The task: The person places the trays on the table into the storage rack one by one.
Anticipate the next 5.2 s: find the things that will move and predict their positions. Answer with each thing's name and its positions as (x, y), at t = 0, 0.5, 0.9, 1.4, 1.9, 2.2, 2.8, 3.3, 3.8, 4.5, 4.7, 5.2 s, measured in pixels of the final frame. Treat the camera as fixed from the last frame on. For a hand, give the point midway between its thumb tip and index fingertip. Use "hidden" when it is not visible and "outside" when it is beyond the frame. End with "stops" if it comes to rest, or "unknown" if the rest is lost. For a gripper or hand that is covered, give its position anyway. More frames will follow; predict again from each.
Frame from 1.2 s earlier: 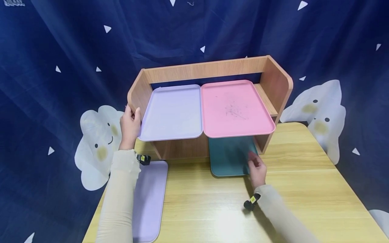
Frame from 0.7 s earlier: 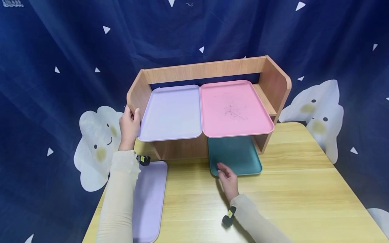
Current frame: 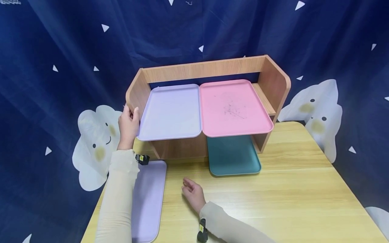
lavender plastic tray: (140, 199) (140, 199) (140, 199) (139, 200) (145, 202) (153, 205) (163, 202) (171, 199) (178, 197) (190, 192) (192, 189) (193, 174)
right hand: (182, 183) (165, 190) (159, 202) (160, 203) (170, 195) (176, 192) (184, 189) (193, 189) (202, 185) (216, 183) (219, 181) (220, 172)

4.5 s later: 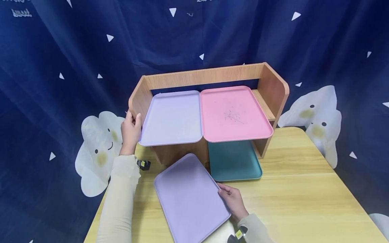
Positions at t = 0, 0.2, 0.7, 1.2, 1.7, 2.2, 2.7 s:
lavender plastic tray: (191, 197) (193, 194) (194, 179) (192, 165) (186, 159) stops
right hand: (217, 188) (220, 186) (221, 177) (217, 166) (208, 159) (205, 156) (203, 161)

